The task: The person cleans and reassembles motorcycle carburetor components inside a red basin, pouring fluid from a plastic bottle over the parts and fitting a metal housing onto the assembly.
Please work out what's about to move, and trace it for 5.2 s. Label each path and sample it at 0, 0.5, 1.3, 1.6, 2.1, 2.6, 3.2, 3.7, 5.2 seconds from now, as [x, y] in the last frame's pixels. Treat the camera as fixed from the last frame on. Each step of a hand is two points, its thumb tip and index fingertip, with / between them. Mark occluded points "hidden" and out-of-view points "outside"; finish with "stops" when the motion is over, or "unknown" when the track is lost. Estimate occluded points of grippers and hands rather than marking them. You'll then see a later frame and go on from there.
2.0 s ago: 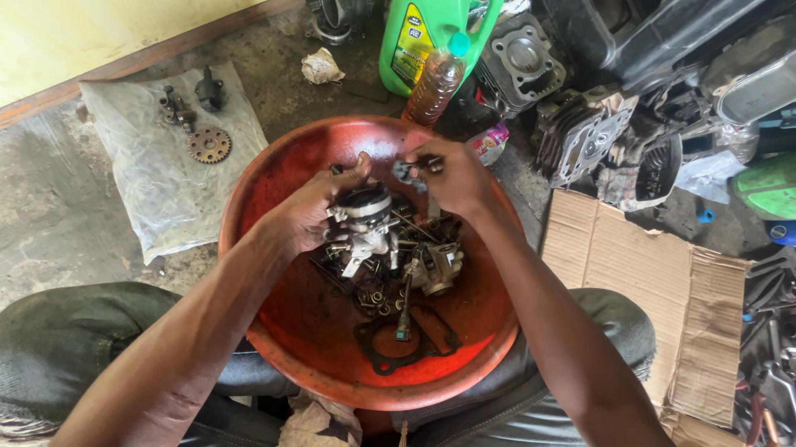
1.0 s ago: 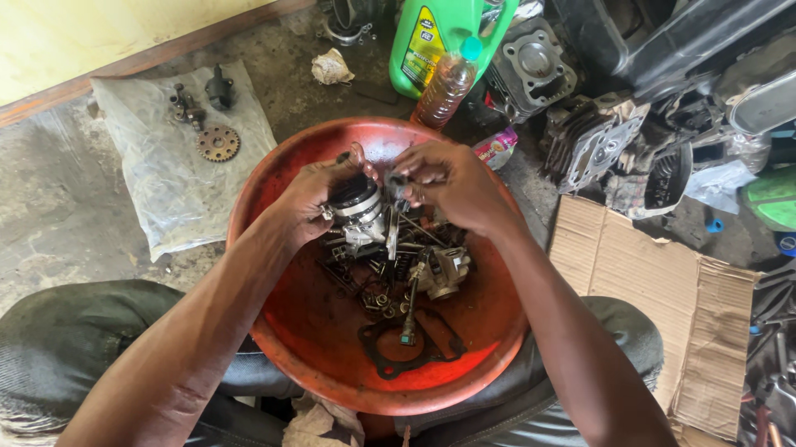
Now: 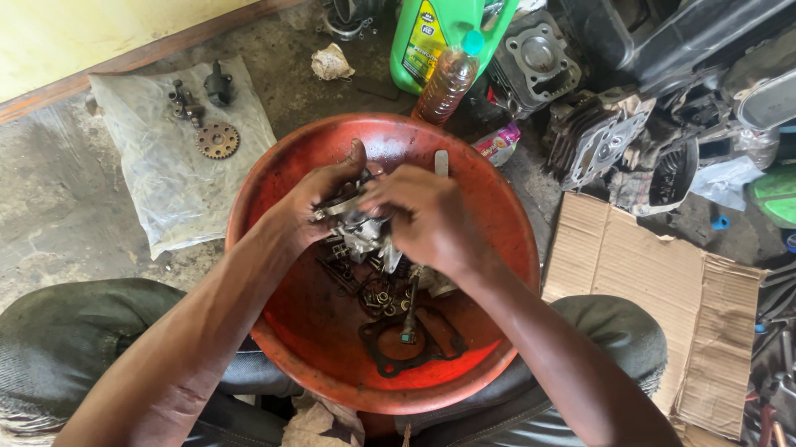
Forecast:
metal carburetor intake housing with clamps and black bracket: [358, 219] [355, 215] [358, 221] [352, 217] [358, 220] [359, 227] [371, 219] [373, 201] [366, 200]
small gray cleaning rag: [390, 193] [402, 200] [400, 212] [396, 215] [391, 220] [404, 186] hidden hidden [426, 176]
left hand: [358, 157]/[376, 171] [342, 141]/[381, 172] [350, 138]/[380, 175] [354, 142]/[378, 171] [355, 140]/[381, 171] [355, 154]/[379, 170] [355, 124]/[369, 168] [345, 135]/[377, 172] [357, 142]/[374, 166]
right hand: [386, 202]/[363, 198] [378, 202]/[375, 188] [404, 196]/[382, 204] [398, 216]/[368, 219] [399, 198]/[381, 204] [406, 183]/[402, 164] [391, 190]/[387, 194] [404, 171]/[399, 172] [431, 179]/[420, 165]

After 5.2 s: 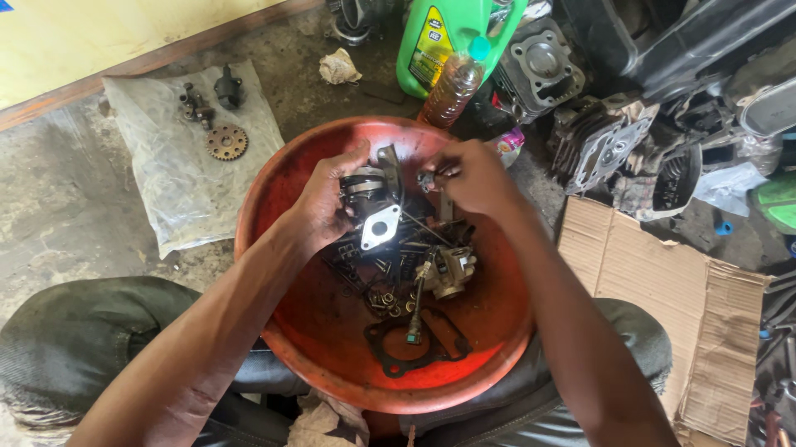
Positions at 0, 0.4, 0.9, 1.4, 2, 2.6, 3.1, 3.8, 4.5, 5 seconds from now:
metal carburetor intake housing with clamps and black bracket: [372, 202] [368, 213] [368, 214] [370, 216] [374, 219] [375, 224] [371, 222] [363, 213] [376, 224] [376, 221]
small gray cleaning rag: [432, 179] [388, 196] [391, 186] [394, 177] [391, 169] [400, 175] [391, 172] [411, 203] [404, 177] [400, 167]
left hand: [364, 145]/[380, 168] [366, 165]/[385, 177] [363, 164]/[381, 175] [367, 167]/[376, 178] [380, 179]/[387, 187] [388, 190]/[387, 199] [383, 182]/[381, 195] [370, 172]/[370, 183] [384, 183]/[386, 192] [385, 180]/[388, 192]
right hand: [436, 182]/[425, 167] [390, 192]/[382, 181] [391, 191]/[380, 183] [401, 187]/[393, 171] [403, 171]/[395, 160] [402, 185]/[404, 172] [401, 178]/[401, 168] [432, 205]/[423, 196] [394, 182]/[393, 165] [394, 163]/[400, 173]

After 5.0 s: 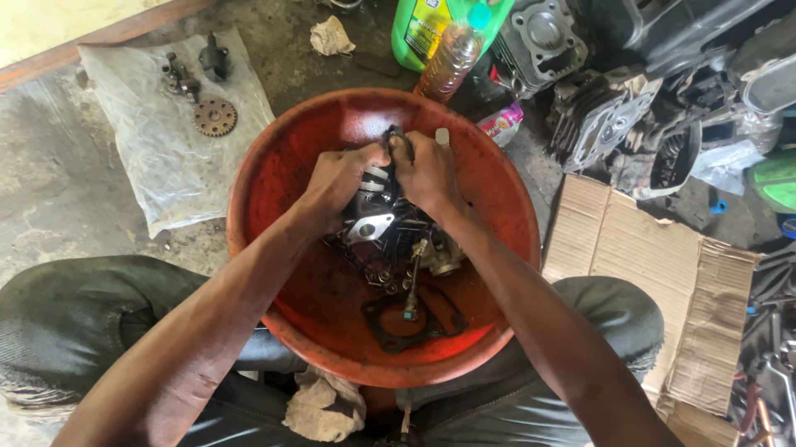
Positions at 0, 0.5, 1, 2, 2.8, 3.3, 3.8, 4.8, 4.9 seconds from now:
metal carburetor intake housing with clamps and black bracket: [373, 199] [369, 197] [368, 193] [360, 169] [363, 158] [367, 165] [369, 174] [360, 168] [362, 168]
small gray cleaning rag: [398, 143] [405, 148] [423, 139] [417, 150] hidden hidden hidden [408, 184] [410, 182]
left hand: [383, 155]/[385, 169] [378, 155]/[379, 172] [373, 148]/[383, 156] [359, 128]/[364, 126] [376, 130]/[357, 124] [382, 137]/[362, 132] [377, 141]/[359, 135] [375, 139]/[358, 124] [377, 141]/[359, 127]
right hand: [392, 139]/[398, 149] [394, 160]/[398, 156] [412, 136]/[408, 139] [410, 164]/[406, 143] [387, 201]/[368, 190] [403, 185]/[387, 178] [396, 189]/[378, 182] [419, 181]/[407, 169] [413, 188]/[419, 181]

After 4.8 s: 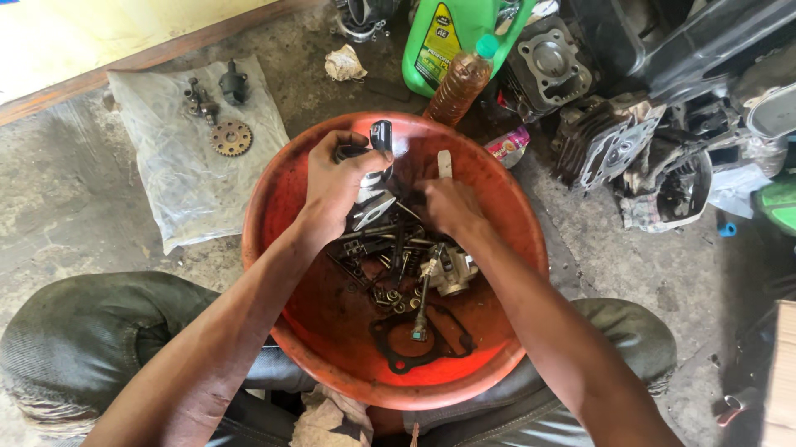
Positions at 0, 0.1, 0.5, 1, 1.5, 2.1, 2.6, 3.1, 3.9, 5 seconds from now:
small gray cleaning rag: [417, 201] [418, 199] [422, 189] hidden hidden hidden hidden hidden [399, 205] [418, 200]
left hand: [386, 159]/[369, 144] [387, 161]/[371, 147] [383, 158]/[367, 148] [378, 159]/[374, 162] [377, 157]/[369, 163] [375, 164]/[372, 169] [374, 161]/[368, 170] [377, 167]/[368, 165] [375, 162]/[367, 162] [369, 156]/[379, 159]
right hand: [427, 198]/[415, 186] [421, 205]/[427, 198] [415, 195]/[412, 180] [402, 203]/[377, 197] [396, 216]/[369, 217] [403, 206]/[378, 204] [402, 213]/[373, 217] [405, 208]/[378, 206] [415, 202]/[387, 198] [420, 205]/[410, 194]

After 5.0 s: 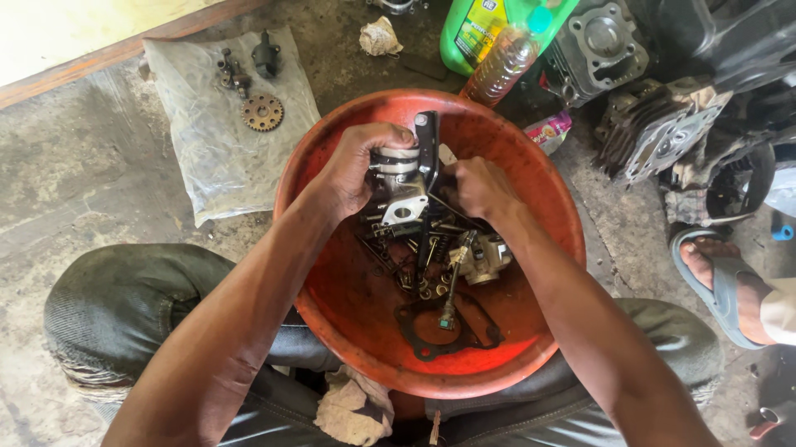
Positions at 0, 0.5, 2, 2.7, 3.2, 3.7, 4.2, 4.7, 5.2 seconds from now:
small gray cleaning rag: [446, 186] [433, 176] hidden hidden [431, 197] [431, 192] [430, 186] [429, 180] [434, 163]
left hand: [402, 139]/[412, 142] [399, 132]/[405, 139] [406, 156]/[414, 157] [402, 151]/[410, 153] [405, 163]/[414, 146] [393, 156]/[404, 129] [400, 162]/[408, 140] [397, 158]/[406, 129] [383, 157]/[400, 124]
right hand: [449, 191]/[439, 180] [434, 178]/[421, 166] [439, 196]/[422, 179] [404, 204]/[420, 180] [452, 191]/[434, 184] [432, 193]/[412, 175] [434, 191]/[425, 172] [424, 185]/[416, 168] [444, 158]/[440, 142]

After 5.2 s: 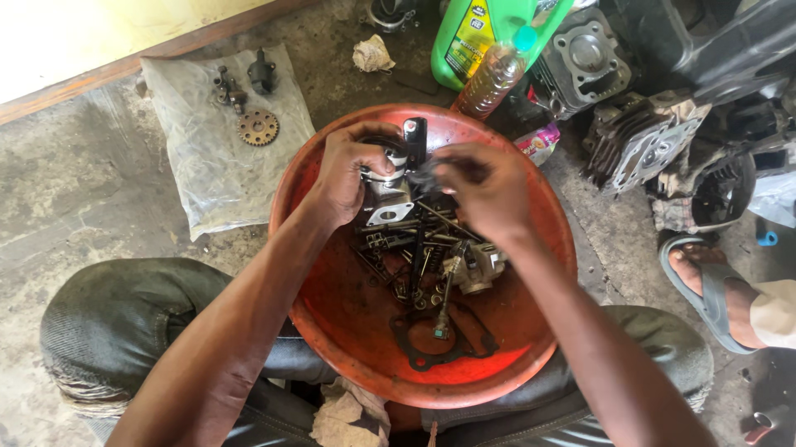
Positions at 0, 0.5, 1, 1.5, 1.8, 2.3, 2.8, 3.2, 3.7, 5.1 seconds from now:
metal carburetor intake housing with clamps and black bracket: [392, 184] [387, 175] [388, 168] [373, 163] [381, 167] [385, 177] [391, 191] [392, 200] [393, 191] [385, 171]
small gray cleaning rag: [430, 175] [438, 185] [444, 189] [449, 193] [451, 191] [455, 186] [405, 204] [401, 203] [400, 212] [434, 193]
left hand: [381, 169]/[397, 138] [363, 151]/[401, 129] [370, 127]/[408, 144] [362, 126]/[389, 134] [375, 130]/[403, 141] [379, 145]/[393, 156] [386, 162]/[406, 176] [391, 164]/[411, 175] [396, 153]/[411, 169] [375, 140]/[393, 151]
right hand: [440, 170]/[436, 154] [444, 189]/[435, 178] [461, 194]/[439, 189] [456, 202]/[440, 191] [442, 201]/[439, 195] [465, 175]/[452, 162] [398, 192]/[391, 172] [390, 184]/[393, 175] [412, 196]/[395, 195] [449, 192]/[437, 191]

